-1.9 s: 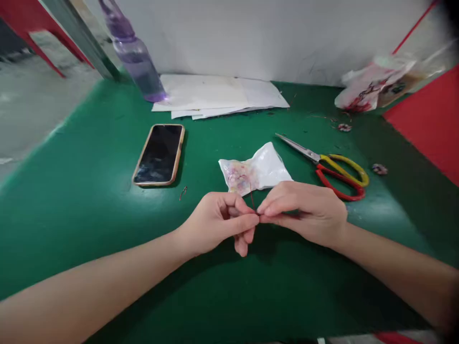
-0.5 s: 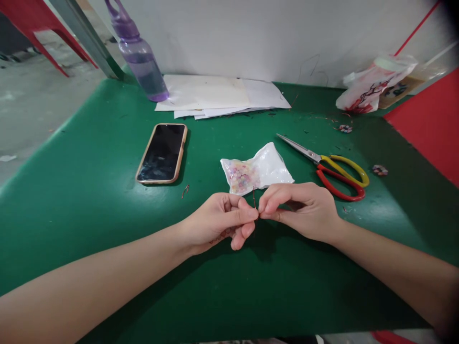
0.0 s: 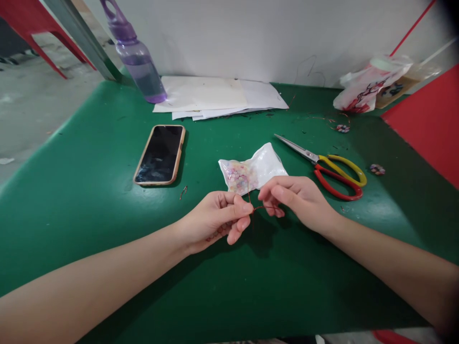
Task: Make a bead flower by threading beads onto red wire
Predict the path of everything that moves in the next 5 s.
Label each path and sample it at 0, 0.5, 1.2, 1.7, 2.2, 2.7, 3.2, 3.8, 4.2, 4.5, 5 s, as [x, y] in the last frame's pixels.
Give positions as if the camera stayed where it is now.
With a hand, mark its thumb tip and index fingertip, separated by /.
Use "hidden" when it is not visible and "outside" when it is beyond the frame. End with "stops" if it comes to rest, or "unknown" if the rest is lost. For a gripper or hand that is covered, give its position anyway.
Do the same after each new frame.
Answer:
left hand: [254, 205]/[243, 220] [252, 203]/[240, 217] [255, 209]/[246, 218] [255, 208]/[246, 217] [254, 205]/[244, 218] [257, 212]/[247, 220] [259, 213]/[247, 218] [261, 215]/[250, 221] [248, 192]/[254, 210] [254, 202]/[255, 212] [257, 209]/[254, 204]
right hand: [270, 189]/[263, 202] [259, 209]/[257, 207] [263, 211]/[266, 229] [271, 192]/[259, 212] [261, 212]/[261, 207] [266, 219]/[258, 216] [268, 222]/[263, 225] [268, 226]/[269, 232] [267, 206]/[266, 214] [268, 208]/[266, 216] [263, 207]/[268, 207]

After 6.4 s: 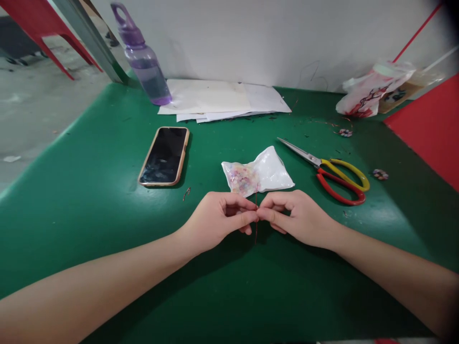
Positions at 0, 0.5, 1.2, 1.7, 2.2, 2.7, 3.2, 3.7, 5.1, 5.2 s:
red wire strung with beads: [257, 214] [259, 218] [249, 216] [258, 209] [258, 214] [257, 232] [244, 223] [246, 222] [245, 226] [246, 227]
left hand: [258, 215]/[258, 214] [260, 222]/[259, 219] [241, 181]/[259, 201] [257, 199]/[261, 218] [258, 221]/[254, 223] [254, 240]/[239, 236] [240, 229]/[233, 228] [245, 230]/[244, 230] [243, 232]/[244, 234] [243, 232]/[244, 234]
right hand: [258, 217]/[265, 223] [263, 220]/[264, 228] [260, 214]/[263, 224] [263, 209]/[265, 219] [261, 216]/[265, 225] [259, 234]/[263, 243] [259, 233]/[251, 222] [258, 228]/[257, 232] [258, 229]/[252, 239] [258, 230]/[251, 240]

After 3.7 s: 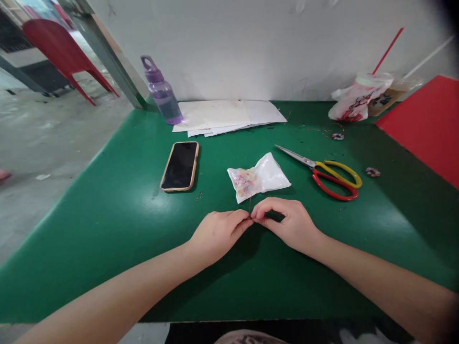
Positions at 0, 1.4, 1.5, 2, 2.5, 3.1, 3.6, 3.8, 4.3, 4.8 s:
red wire strung with beads: [250, 216] [250, 219] [250, 219] [248, 218] [250, 220] [251, 222] [252, 224] [253, 226] [256, 231] [256, 232]
left hand: [250, 222]/[250, 223] [248, 223]/[250, 227] [248, 224]/[249, 226] [247, 223]/[250, 226] [247, 225]/[249, 227] [246, 227]/[251, 224] [246, 231]/[250, 228] [248, 232]/[250, 230] [252, 236]/[251, 237] [254, 237]/[252, 241]
right hand: [260, 219]/[259, 222] [260, 220]/[255, 227] [260, 221]/[255, 228] [270, 202]/[265, 202] [260, 216]/[259, 224] [261, 215]/[262, 229] [259, 220]/[258, 230] [257, 225]/[257, 233] [258, 233]/[261, 239] [261, 235]/[265, 240]

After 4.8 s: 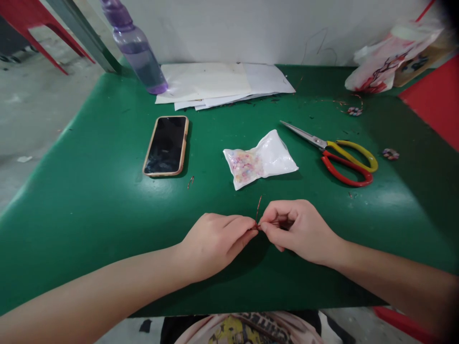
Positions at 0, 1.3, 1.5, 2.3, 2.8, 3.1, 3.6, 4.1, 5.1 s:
red wire strung with beads: [257, 225] [248, 214] [249, 216] [253, 219] [255, 231] [255, 232] [255, 230] [243, 217] [254, 233]
left hand: [254, 231]/[251, 235] [246, 217]/[248, 224] [247, 221]/[249, 227] [249, 222]/[259, 218] [255, 239]/[253, 241] [253, 234]/[253, 240] [255, 234]/[250, 241] [252, 222]/[249, 233] [265, 240]/[255, 250]
right hand: [262, 229]/[267, 235] [267, 218]/[261, 200] [267, 219]/[264, 209] [272, 220]/[268, 225] [269, 235]/[267, 241] [263, 233]/[267, 230] [266, 234]/[271, 232] [277, 218]/[269, 187] [261, 240]/[280, 264]

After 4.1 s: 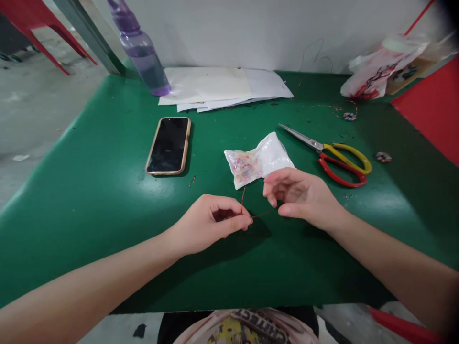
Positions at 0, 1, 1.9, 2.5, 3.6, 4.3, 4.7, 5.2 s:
red wire strung with beads: [244, 214] [254, 229] [252, 227] [256, 224] [251, 228] [252, 214] [254, 219] [254, 221]
left hand: [252, 219]/[249, 229] [265, 235]/[255, 245] [267, 233]/[251, 241] [262, 231]/[255, 248] [251, 207]/[268, 232] [249, 220]/[256, 219] [252, 226]/[255, 224] [254, 226]/[257, 232]
right hand: [276, 215]/[268, 185] [261, 235]/[279, 258] [258, 235]/[280, 248] [262, 228]/[285, 253] [266, 214]/[294, 246] [265, 213]/[269, 217] [264, 221]/[267, 225] [270, 227]/[265, 232]

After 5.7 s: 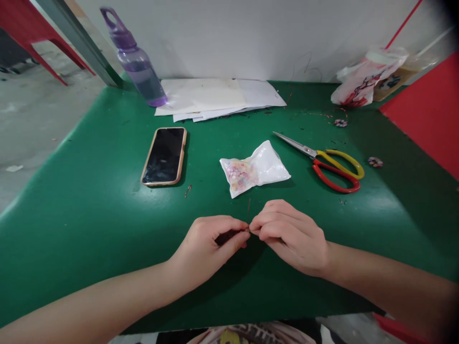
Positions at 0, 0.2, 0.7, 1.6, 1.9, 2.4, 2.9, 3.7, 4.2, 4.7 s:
red wire strung with beads: [247, 228] [249, 228] [249, 230] [251, 233] [251, 232] [250, 234] [246, 224] [248, 193] stops
left hand: [249, 233]/[251, 239] [248, 233]/[251, 233] [248, 234]/[250, 242] [250, 237]/[253, 243] [247, 236]/[252, 241] [247, 238]/[250, 247] [247, 236]/[253, 222] [213, 186]/[227, 195] [222, 199]/[225, 194] [221, 196]/[221, 194]
right hand: [263, 233]/[263, 245] [264, 229]/[263, 240] [263, 231]/[263, 243] [263, 236]/[263, 246] [263, 232]/[263, 242] [260, 235]/[259, 244] [266, 223]/[267, 230] [279, 194]/[286, 191] [277, 191]/[284, 189] [272, 194]/[280, 189]

